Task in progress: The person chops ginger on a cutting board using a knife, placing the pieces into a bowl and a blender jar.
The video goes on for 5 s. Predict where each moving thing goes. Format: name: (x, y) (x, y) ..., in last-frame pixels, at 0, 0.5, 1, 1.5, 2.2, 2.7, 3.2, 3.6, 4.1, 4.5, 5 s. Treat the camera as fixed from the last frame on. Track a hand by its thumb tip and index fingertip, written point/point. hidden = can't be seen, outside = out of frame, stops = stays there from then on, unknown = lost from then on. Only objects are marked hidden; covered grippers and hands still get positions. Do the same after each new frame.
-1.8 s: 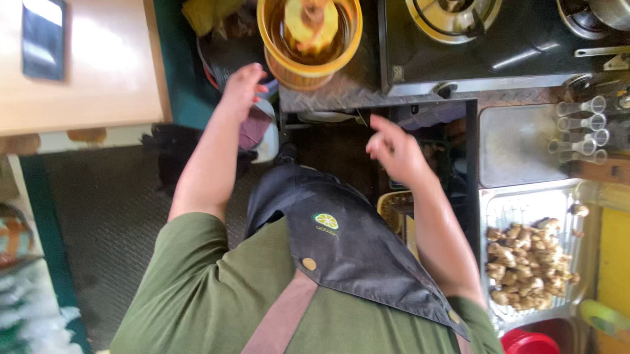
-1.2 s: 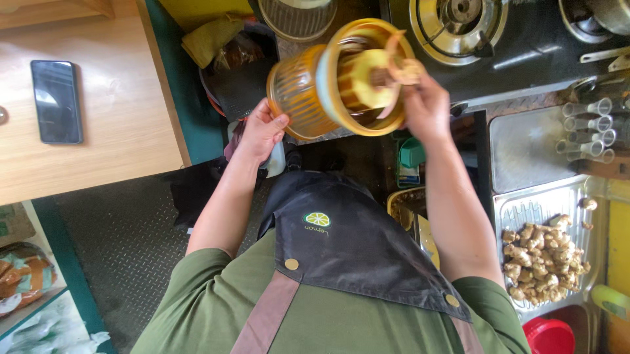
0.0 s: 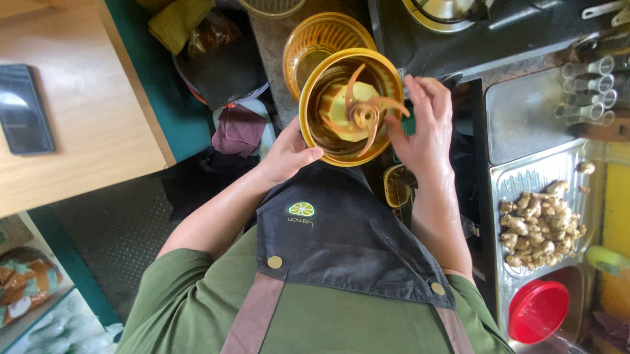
yellow stained chopper lid: (350, 106) (344, 120) (153, 92) outside (184, 298) stops
orange stained chopper blade: (366, 113) (428, 123) (331, 59) (294, 65) (323, 101) (323, 101) hidden hidden hidden hidden hidden
light blue-green towel: hidden hidden hidden hidden hidden hidden hidden hidden hidden outside (290, 212)
left hand: (321, 151)/(322, 111) (315, 158)/(321, 123) (157, 136)/(179, 102) (59, 152)/(77, 142) (136, 174)/(125, 166) (325, 265)/(328, 253) (234, 287)/(237, 275) (158, 254)/(161, 241) (141, 188)/(142, 174) (161, 159)/(180, 143) (250, 164)/(295, 156)
right hand: (392, 116)/(410, 81) (395, 115)/(400, 91) (334, 77)/(337, 50) (303, 65)/(305, 58) (334, 141)/(333, 125) (340, 282)/(336, 276) (244, 297)/(245, 291) (139, 239)/(133, 227) unknown

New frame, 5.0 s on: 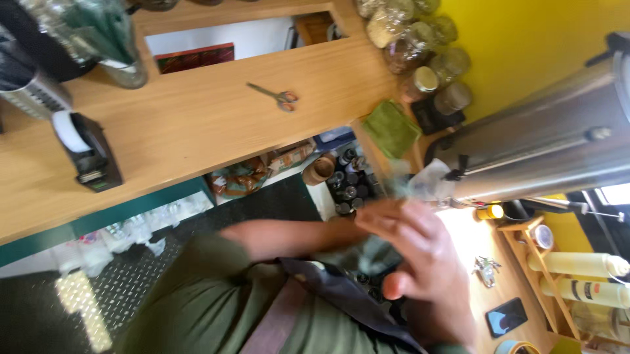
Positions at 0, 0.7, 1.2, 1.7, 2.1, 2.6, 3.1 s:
light blue-green towel: (379, 241) (443, 242) (332, 170) (258, 142) (339, 154) (338, 138) (347, 143)
left hand: (376, 196)/(399, 207) (395, 209)/(412, 217) (313, 184)/(335, 149) (309, 193)/(326, 198) (312, 127)/(330, 134) (324, 129)/(330, 124) (340, 154)/(350, 132)
right hand: (381, 278)/(359, 216) (421, 213)/(393, 212) (332, 163)/(321, 141) (261, 145)/(242, 136) (343, 141)/(335, 123) (352, 162)/(340, 141) (349, 164)/(357, 144)

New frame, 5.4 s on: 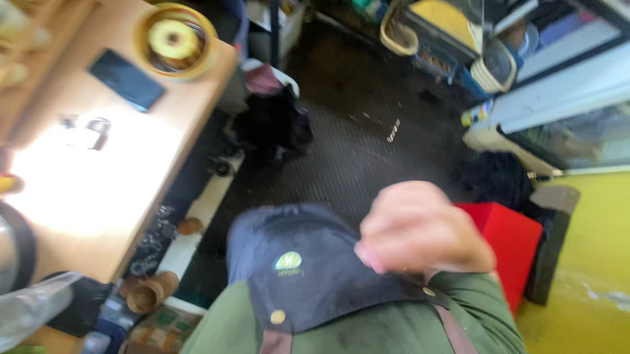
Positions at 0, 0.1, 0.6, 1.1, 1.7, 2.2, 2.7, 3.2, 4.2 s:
orange ribbed chopper bowl: outside outside outside outside outside (141, 42) (182, 55) stops
orange stained chopper blade: hidden hidden hidden outside (176, 32) (161, 63) (200, 63) stops
clear ribbed chopper bowl: (42, 51) (42, 51) (42, 51) (42, 51) (42, 51) (42, 51) (42, 51) outside outside
right hand: (385, 276)/(375, 261) (437, 279)/(447, 284) (598, 220)/(625, 202) (412, 83)/(410, 77) (398, 80)/(398, 79) (354, 53)/(349, 48) outside outside outside

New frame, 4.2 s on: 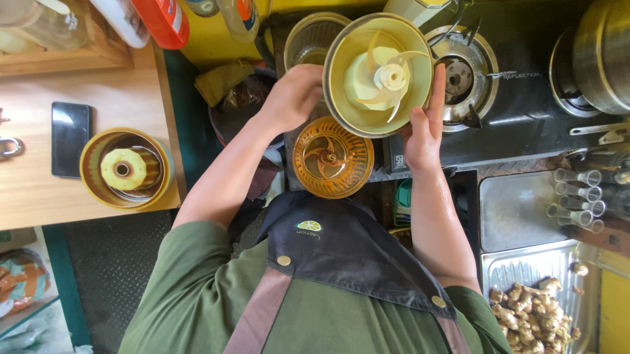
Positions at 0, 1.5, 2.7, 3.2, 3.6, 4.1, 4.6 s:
clear ribbed chopper bowl: (313, 44) (313, 44) (313, 44) (313, 44) (313, 44) (285, 86) (445, 123)
pale green chopper lid: (378, 76) (282, 151) (132, 174) (92, 148) stops
cream chopper blade: (390, 78) (396, 86) (378, 133) (347, 103) (315, 89) (269, 90) (407, 117)
left hand: (326, 104)/(330, 81) (266, 187)/(248, 140) (90, 166)/(105, 149) (78, 148)/(49, 126) (286, 114)/(271, 85) (272, 124)/(250, 88) (455, 172)/(444, 114)
right hand: (414, 111)/(436, 71) (381, 118)/(387, 85) (357, 142)/(358, 130) (338, 112)/(340, 99) (316, 101)/(315, 72) (332, 110)/(339, 81) (539, 195)/(551, 162)

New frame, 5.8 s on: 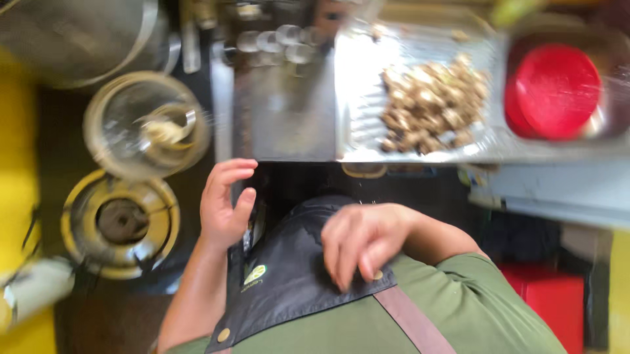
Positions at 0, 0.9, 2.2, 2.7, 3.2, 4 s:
left hand: (248, 191)/(244, 172) outside (572, 124)/(608, 92) (494, 140)/(510, 111) (496, 133)/(510, 107) (495, 119)/(507, 94)

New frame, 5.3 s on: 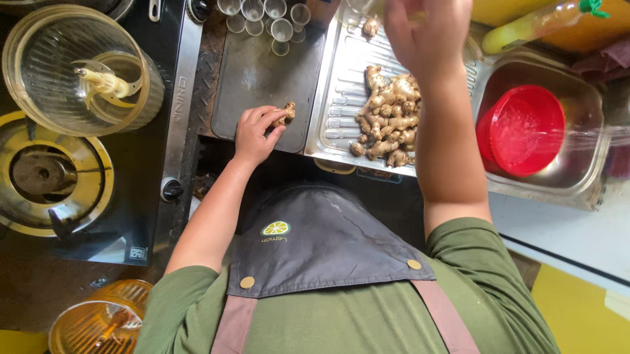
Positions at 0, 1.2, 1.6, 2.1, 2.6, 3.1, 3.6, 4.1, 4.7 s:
blue-handled knife: hidden (300, 128) (301, 132) (302, 122) (299, 116) (300, 121) (296, 116) (293, 115) (302, 139)

